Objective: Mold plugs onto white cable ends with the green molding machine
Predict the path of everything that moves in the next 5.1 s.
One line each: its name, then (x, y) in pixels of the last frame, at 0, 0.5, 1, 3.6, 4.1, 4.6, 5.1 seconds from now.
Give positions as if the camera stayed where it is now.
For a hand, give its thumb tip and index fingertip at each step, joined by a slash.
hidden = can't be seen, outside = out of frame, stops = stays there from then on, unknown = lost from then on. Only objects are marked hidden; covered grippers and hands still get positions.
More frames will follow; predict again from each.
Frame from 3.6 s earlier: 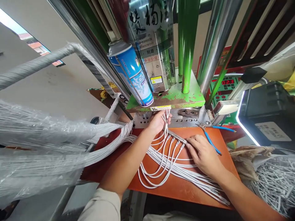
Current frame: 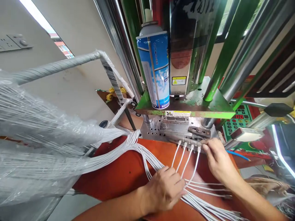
bunch of four white cables: (185, 165) (176, 133) (174, 148) hidden hidden (174, 138) (174, 138)
bunch of four white cables: hidden hidden hidden hidden hidden outside (183, 192)
left hand: (187, 195)/(181, 188) (183, 134)/(178, 139) (176, 128)/(178, 121) (171, 174)/(175, 165) unknown

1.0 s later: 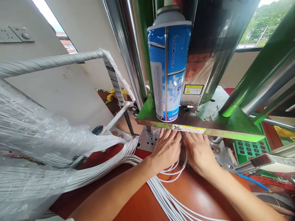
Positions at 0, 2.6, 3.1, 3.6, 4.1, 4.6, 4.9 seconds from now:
bunch of four white cables: (177, 167) hidden hidden (178, 153) stops
bunch of four white cables: hidden hidden hidden outside outside (177, 205) (176, 206)
left hand: (181, 143)/(184, 134) (174, 204)/(178, 189) unknown

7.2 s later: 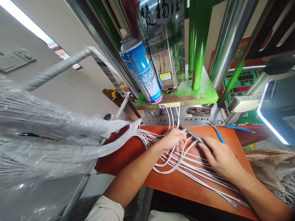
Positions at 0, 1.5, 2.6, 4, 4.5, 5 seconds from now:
slotted metal jig bar: (194, 136) (190, 134) (189, 135) hidden (199, 137) (199, 137)
bunch of four white cables: (177, 155) (179, 155) (183, 149) hidden (178, 156) (178, 156)
left hand: (186, 134)/(185, 141) (182, 142)/(180, 145) (192, 148)/(191, 151) unknown

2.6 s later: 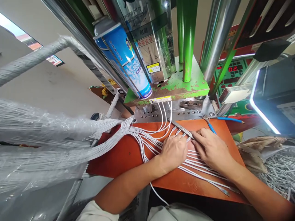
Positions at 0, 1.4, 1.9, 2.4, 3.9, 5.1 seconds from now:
slotted metal jig bar: hidden hidden hidden (173, 96) (188, 124) (188, 124)
slotted metal jig bar: (183, 130) hidden (193, 131) (193, 131) (186, 129) hidden
bunch of four white cables: (165, 117) hidden (166, 111) (168, 117) hidden hidden
bunch of four white cables: (177, 144) hidden (173, 151) (173, 151) (175, 148) (165, 115)

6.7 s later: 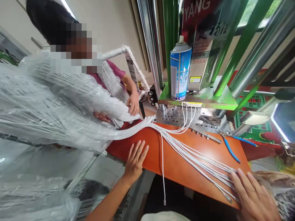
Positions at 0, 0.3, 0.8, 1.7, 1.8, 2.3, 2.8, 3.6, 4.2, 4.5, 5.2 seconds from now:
slotted metal jig bar: (206, 136) (206, 136) (206, 136) (206, 136) (206, 136) (201, 134) (200, 135) stops
bunch of four white cables: hidden hidden hidden (205, 173) (205, 170) (185, 144) (190, 144) (185, 143) (185, 146) stops
left hand: (138, 158)/(149, 146) (139, 159)/(149, 147) (162, 151)/(166, 155) (210, 182)/(199, 180) (213, 181)/(206, 184) (202, 135)/(197, 140) (204, 140)/(200, 146) (196, 133)/(191, 138) (200, 135)/(196, 141) (195, 134)/(192, 138) (190, 132)/(187, 138)

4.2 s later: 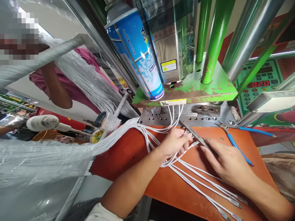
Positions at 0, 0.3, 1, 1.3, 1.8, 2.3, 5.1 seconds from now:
bunch of four white cables: (176, 153) (175, 154) (176, 153) (175, 153) (181, 150) (182, 148) hidden
left hand: (194, 135)/(190, 143) (188, 134)/(186, 140) (181, 132)/(180, 140) (181, 130)/(179, 139) (187, 145)/(185, 149) (193, 150)/(189, 150) unknown

